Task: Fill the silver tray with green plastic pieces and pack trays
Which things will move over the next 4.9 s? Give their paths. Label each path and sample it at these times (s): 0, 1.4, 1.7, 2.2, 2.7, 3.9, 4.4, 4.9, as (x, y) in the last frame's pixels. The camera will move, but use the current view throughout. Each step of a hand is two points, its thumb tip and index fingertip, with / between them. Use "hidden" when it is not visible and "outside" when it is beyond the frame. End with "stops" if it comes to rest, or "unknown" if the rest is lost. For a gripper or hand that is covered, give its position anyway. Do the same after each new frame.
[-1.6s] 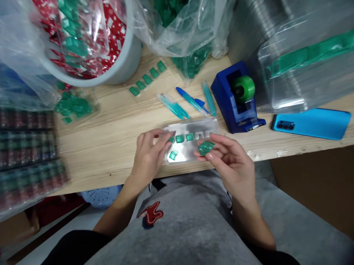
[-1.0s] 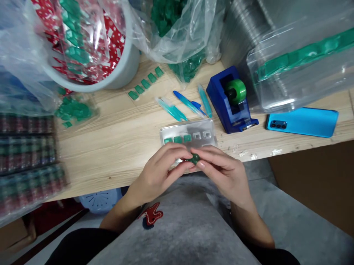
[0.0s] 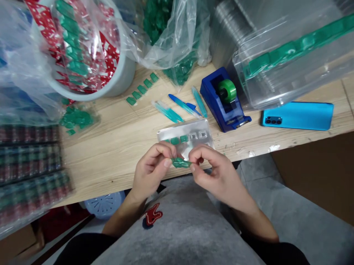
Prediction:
clear plastic blister tray: (185, 138) (185, 138) (185, 138) (185, 138) (185, 138) (185, 144) (184, 145) (164, 175)
green plastic piece: (180, 163) (172, 159) (165, 157) (67, 159) (184, 139) (203, 135) (204, 133) (213, 143)
left hand: (171, 161)/(171, 163) (171, 161)/(177, 155) (165, 158)/(169, 151) (63, 165)/(75, 146) (182, 144)/(188, 134) (183, 158)/(183, 164) (175, 164)/(179, 168) unknown
right hand: (192, 166)/(194, 171) (215, 144)/(207, 140) (194, 138)/(188, 136) (174, 113)/(161, 110) (215, 135)/(207, 130) (211, 141)/(204, 134) (218, 140)/(210, 127) (211, 158)/(213, 140)

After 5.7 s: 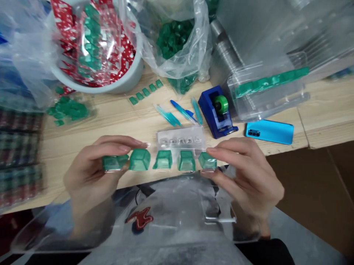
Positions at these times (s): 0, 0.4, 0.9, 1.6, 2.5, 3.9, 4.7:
clear plastic blister tray: (160, 191) (173, 160) (68, 78) (92, 40) (74, 46) stops
green plastic piece: (207, 161) (210, 149) (121, 65) hidden hidden hidden hidden
handful of green plastic pieces: hidden hidden hidden hidden hidden (175, 121) (198, 138)
green plastic piece: hidden hidden hidden hidden hidden (155, 125) (163, 140)
left hand: (130, 159)/(130, 149) (118, 138)/(123, 113) (55, 97)/(13, 78) (73, 47)/(57, 26) (43, 84)/(35, 75) (160, 136)/(157, 128) (164, 145)/(166, 137)
right hand: (203, 167)/(201, 153) (208, 155)/(203, 153) (192, 115)/(181, 97) (171, 59)/(176, 51) (169, 57)/(176, 50) (170, 117)/(175, 109) (193, 134)/(196, 131)

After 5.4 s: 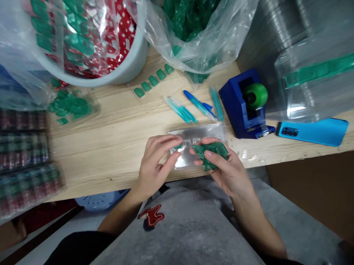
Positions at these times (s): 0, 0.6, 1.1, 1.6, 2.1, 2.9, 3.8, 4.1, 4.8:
handful of green plastic pieces: (211, 154) (204, 163) (213, 175) (213, 181) (245, 162) (230, 159) (214, 168) (223, 173) (223, 178)
green plastic piece: hidden hidden (191, 173) (187, 182) (187, 148) (191, 144) hidden hidden (188, 144)
left hand: (180, 153)/(184, 140) (195, 172)/(194, 153) (191, 179)/(189, 171) (194, 197)/(181, 185) (190, 153)/(193, 146) (191, 150)/(197, 142) (207, 167)/(214, 160) (201, 163)/(204, 164) (202, 170)/(195, 167)
right hand: (204, 152)/(204, 143) (194, 163)/(197, 154) (194, 180)/(197, 169) (195, 182)/(195, 178) (232, 154)/(234, 154) (223, 150)/(220, 145) (201, 170)/(200, 138) (205, 168)/(200, 151) (203, 173)/(206, 167)

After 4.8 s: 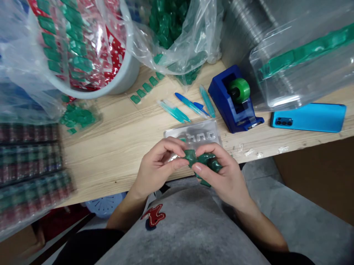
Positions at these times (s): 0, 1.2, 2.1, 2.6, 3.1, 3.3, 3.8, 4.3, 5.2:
handful of green plastic pieces: (208, 166) (202, 172) (239, 157) (243, 158) (225, 154) (217, 158) (218, 164) (217, 164) (207, 172)
green plastic piece: (190, 156) (178, 165) (174, 143) (192, 139) stops
green plastic piece: hidden hidden hidden hidden hidden hidden (207, 156) (207, 158) (191, 166)
left hand: (187, 160)/(182, 158) (181, 173)/(181, 156) (176, 148)/(178, 137) (199, 148)/(191, 137) (194, 148)/(201, 139) (202, 158)/(211, 147) (194, 156)/(201, 156) (200, 152)/(204, 153) (187, 177)/(198, 154)
right hand: (189, 163)/(193, 157) (183, 164)/(185, 166) (222, 146)/(222, 147) (225, 147)/(227, 148) (233, 134)/(215, 137) (218, 144)/(205, 132) (202, 166)/(198, 131) (198, 165)/(197, 131) (189, 170)/(179, 158)

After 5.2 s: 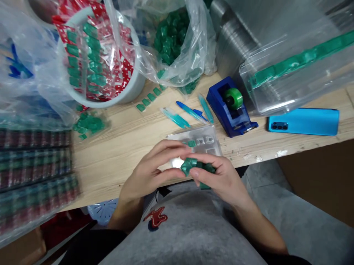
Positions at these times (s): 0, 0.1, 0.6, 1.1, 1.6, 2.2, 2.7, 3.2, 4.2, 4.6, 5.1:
handful of green plastic pieces: (203, 172) (204, 173) (209, 174) (232, 169) (251, 167) (250, 162) (228, 155) (220, 162) (249, 159) (225, 152) (236, 153)
green plastic piece: (189, 166) (190, 169) (196, 164) (180, 148) (197, 144) (207, 142) hidden hidden hidden (204, 143) (200, 142)
green plastic piece: hidden hidden hidden hidden hidden hidden hidden (214, 157) (215, 140) (213, 141) (209, 140)
left hand: (186, 176)/(195, 154) (191, 177)/(201, 161) (189, 167)/(194, 165) (187, 151)/(188, 149) (195, 141)/(198, 139) (202, 147)/(207, 141) (209, 154)/(222, 148) (208, 159)/(210, 156) (214, 148)/(216, 136) (192, 172)/(191, 170) (187, 167)/(185, 172)
right hand: (187, 170)/(178, 158) (186, 173)/(180, 167) (194, 171)/(183, 168) (222, 151)/(217, 148) (244, 150)/(241, 146) (247, 145)/(241, 144) (234, 140)/(220, 136) (209, 165)/(207, 130) (244, 150)/(241, 137) (213, 145)/(208, 141) (220, 145)/(218, 137)

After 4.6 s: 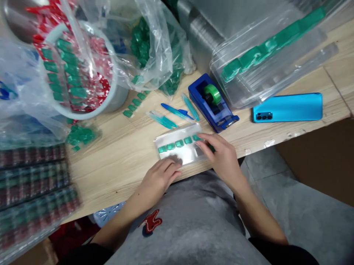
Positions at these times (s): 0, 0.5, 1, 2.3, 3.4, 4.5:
clear plastic blister tray: (180, 148) (179, 148) (161, 148) (38, 75) stops
handful of green plastic pieces: (210, 147) (220, 148) (205, 155) (161, 164) (190, 157) (178, 152)
green plastic piece: (163, 149) (161, 148) (139, 142) (38, 97) stops
green plastic piece: (171, 146) (169, 146) (147, 141) (34, 87) stops
green plastic piece: (179, 144) (177, 143) (156, 140) (32, 76) stops
green plastic piece: (188, 141) (184, 141) (165, 138) (30, 64) stops
green plastic piece: (196, 138) (192, 138) (175, 136) (25, 49) stops
green plastic piece: hidden hidden hidden (148, 160) (151, 151) (158, 151)
left hand: (181, 171)/(181, 169) (175, 167)/(175, 172) (158, 169)/(161, 169) (141, 166)/(144, 151) (149, 156)/(153, 147) (159, 157)/(162, 145)
right hand: (198, 142)/(194, 138) (204, 141)/(202, 134) (193, 149)/(189, 148) (150, 164)/(149, 139) (182, 140)/(184, 148) (185, 130)/(173, 130)

